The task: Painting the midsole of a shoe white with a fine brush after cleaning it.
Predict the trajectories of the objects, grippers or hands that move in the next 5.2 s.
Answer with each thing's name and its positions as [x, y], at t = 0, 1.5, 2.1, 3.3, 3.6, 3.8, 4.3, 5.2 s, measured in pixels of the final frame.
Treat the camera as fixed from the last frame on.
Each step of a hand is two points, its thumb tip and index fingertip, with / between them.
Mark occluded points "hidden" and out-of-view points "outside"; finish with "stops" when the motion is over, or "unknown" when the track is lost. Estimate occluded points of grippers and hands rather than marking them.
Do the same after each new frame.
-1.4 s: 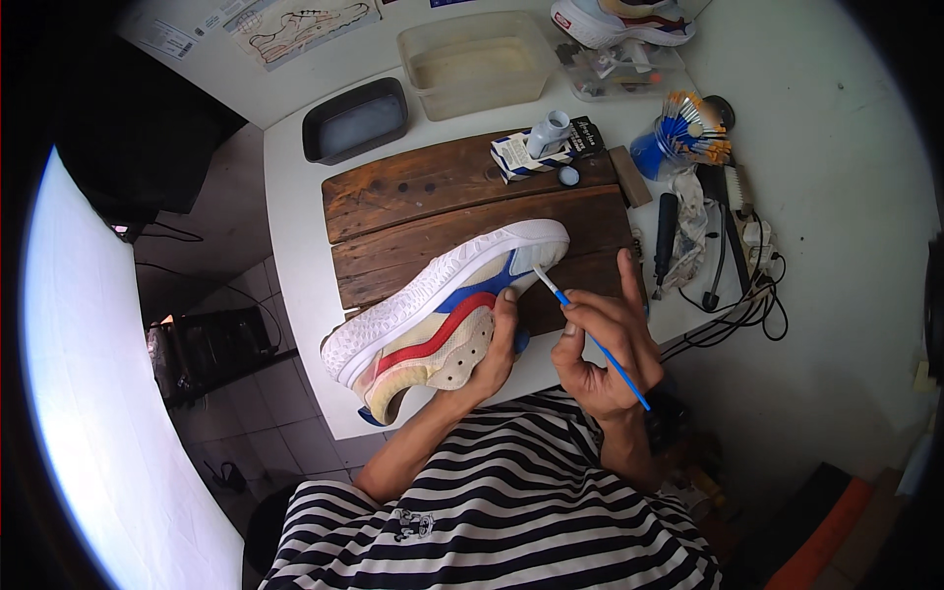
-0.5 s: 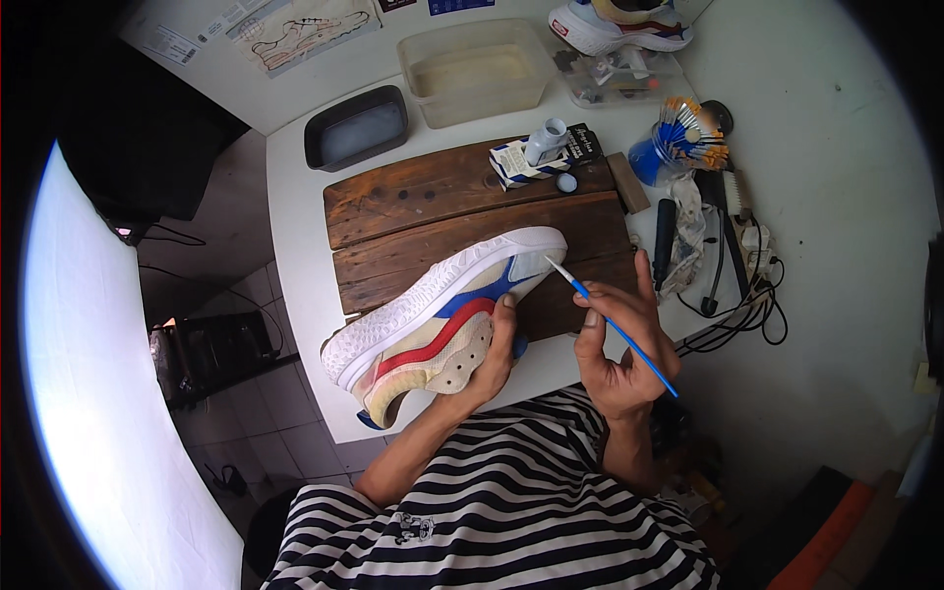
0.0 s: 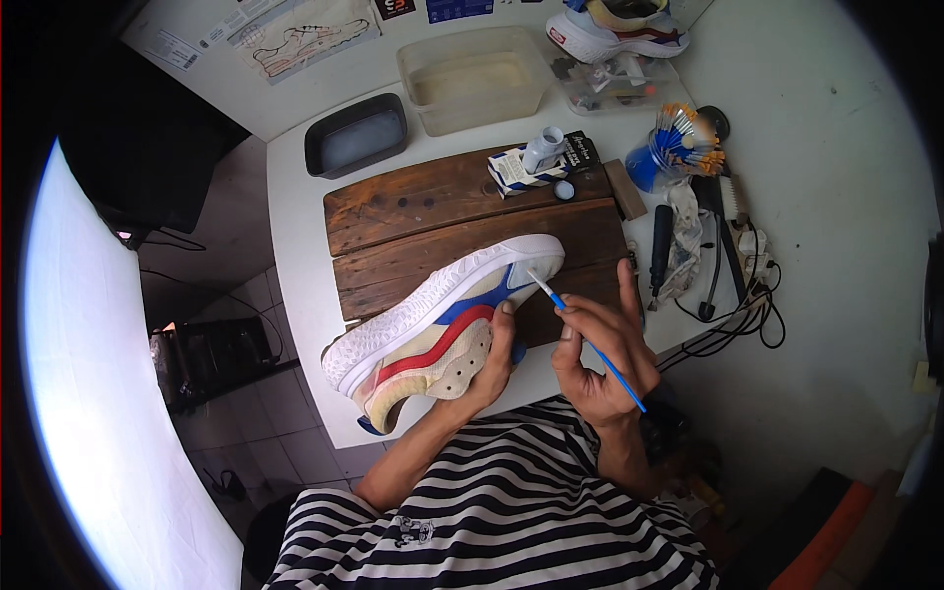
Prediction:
fine blue paintbrush: [587, 339] [620, 328] [623, 100] [581, 99] [595, 100] [599, 97] [610, 123] [611, 337]
left hand: [507, 302]/[512, 330] [510, 307]/[510, 327] [508, 298]/[509, 319] [517, 305]/[511, 297] [520, 309]/[515, 298] [520, 309]/[517, 317] [516, 301]/[516, 314] [512, 297]/[509, 293]
right hand: [568, 324]/[570, 312] [606, 315]/[607, 298] [600, 118]/[600, 105] [563, 120]/[571, 121] [574, 114]/[583, 115] [581, 108]/[590, 108] [594, 136]/[596, 123] [598, 318]/[603, 308]

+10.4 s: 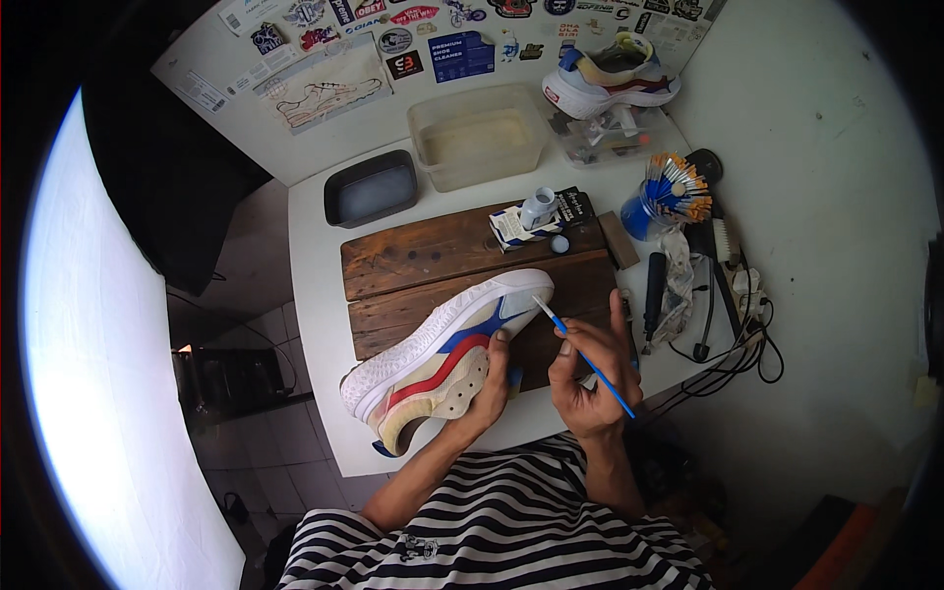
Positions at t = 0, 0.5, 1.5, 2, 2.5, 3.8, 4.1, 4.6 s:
cream sneaker with red and blue panels: [441, 357] [441, 356] [442, 359] [442, 359] [438, 356] [418, 371] stops
fine blue paintbrush: [584, 357] [580, 357] [575, 364] [576, 356] [628, 193] [748, 544] outside outside
left hand: [500, 329]/[505, 342] [500, 328]/[505, 345] [501, 329]/[507, 352] [502, 329]/[508, 350] [494, 324]/[491, 320] [549, 379]/[543, 321] outside outside
right hand: [567, 340]/[573, 333] [562, 342]/[570, 335] [557, 348]/[562, 338] [561, 345]/[567, 333] [606, 199]/[612, 193] [709, 546]/[734, 536] outside outside

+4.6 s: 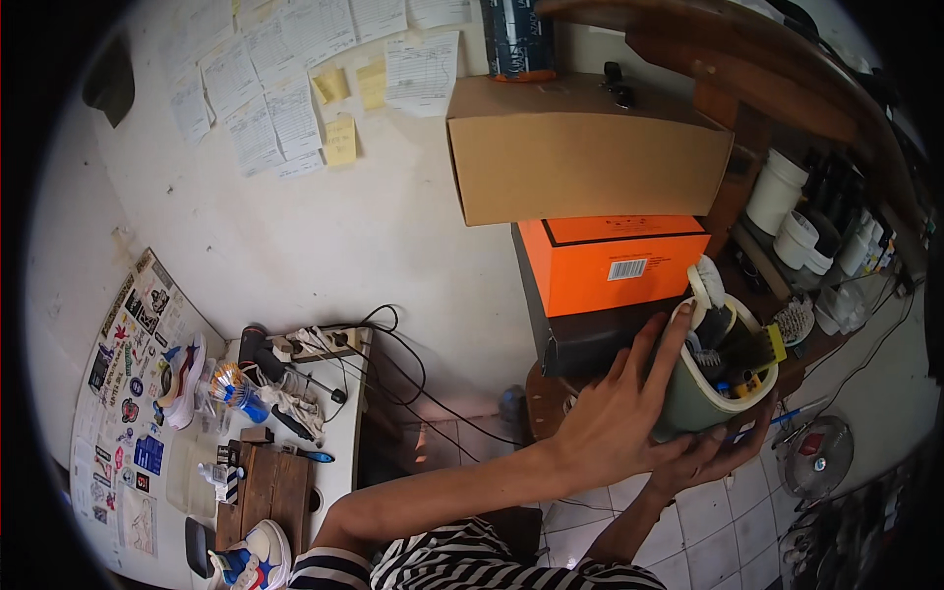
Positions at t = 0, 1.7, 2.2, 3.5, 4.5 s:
fine blue paintbrush: [789, 413] [212, 263] [232, 288] [255, 295] [234, 329]
pale green tool pot: [712, 372] [194, 303] [216, 327] [226, 312] [170, 390]
left hand: [679, 439]/[669, 309] [205, 314]/[160, 307] [232, 334]/[192, 330] [237, 329]/[193, 319] [181, 403]/[136, 396]
right hand: [725, 426]/[771, 405] [197, 311]/[205, 255] [229, 327]/[226, 290] [252, 335]/[245, 297] [230, 399]/[228, 332]

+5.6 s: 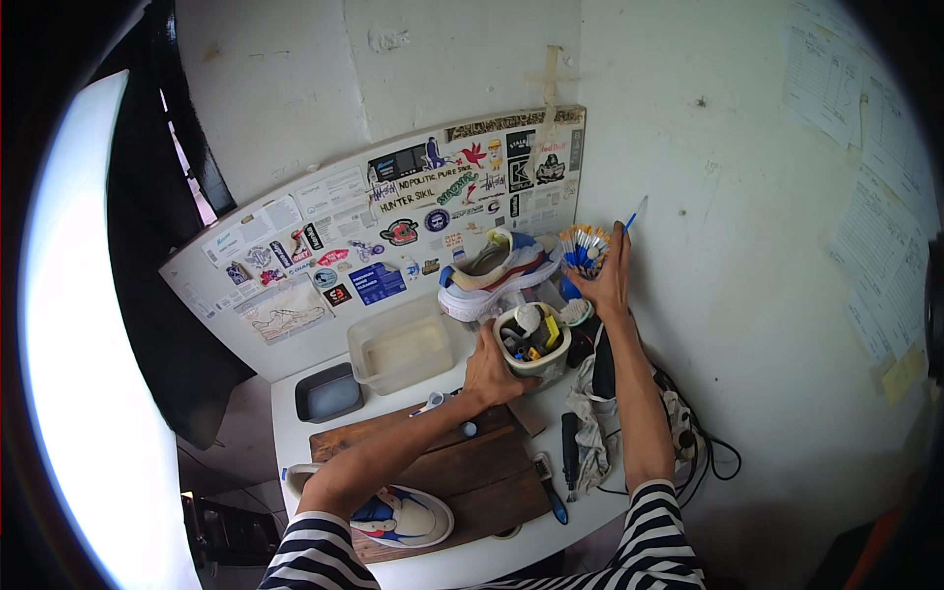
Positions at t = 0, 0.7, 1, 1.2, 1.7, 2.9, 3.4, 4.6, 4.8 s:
fine blue paintbrush: [631, 220] [624, 237] [623, 235] [611, 241] [593, 249] [592, 240] [647, 278] [590, 475] [572, 440]
pale green tool pot: [533, 344] [545, 344] [545, 343] [546, 343] [543, 344] [548, 346] [495, 348] stops
blue jar of paintbrushes: [581, 260] [583, 271] [584, 276] [585, 278] [579, 281] [582, 273] stops
left hand: [535, 381]/[495, 319] [542, 383]/[502, 317] [543, 384]/[501, 317] [547, 385]/[501, 317] [543, 384]/[500, 316] [545, 388]/[501, 317] [418, 412]/[412, 366] [394, 525]/[407, 510] [400, 536]/[405, 512]
right hand: [573, 270]/[623, 222] [568, 284]/[616, 240] [572, 286]/[614, 244] [574, 288]/[610, 249] [581, 292]/[594, 262] [586, 285]/[591, 257] [640, 306]/[628, 261] [609, 493]/[602, 464] [582, 456]/[583, 431]

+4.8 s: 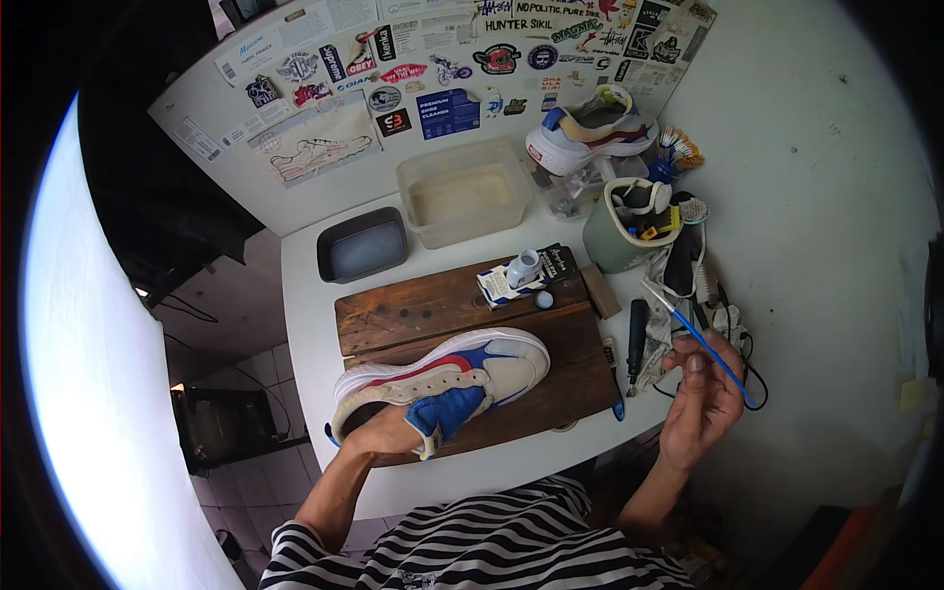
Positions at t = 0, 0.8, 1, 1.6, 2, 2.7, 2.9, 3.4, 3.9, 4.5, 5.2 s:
cream sneaker with red and blue panels: [438, 388] [445, 409] stops
fine blue paintbrush: [699, 339] [575, 207] [561, 213] [545, 227] [561, 216] [613, 230] [616, 300] [589, 314] [575, 317] [570, 319] [568, 314]
left hand: [449, 430]/[449, 397] [455, 411]/[469, 396] [459, 413]/[473, 397] [467, 414]/[476, 404] [467, 412]/[475, 400] [468, 420]/[474, 399] [462, 429]/[464, 398] stops
right hand: [710, 359]/[711, 333] [566, 218]/[565, 208] [554, 229]/[554, 224] [537, 246]/[545, 243] [551, 232]/[555, 225] [598, 240]/[597, 234] [614, 304]/[611, 294] [586, 316]/[581, 313] [564, 325]/[562, 316] [558, 329]/[558, 322] [551, 330]/[552, 321]

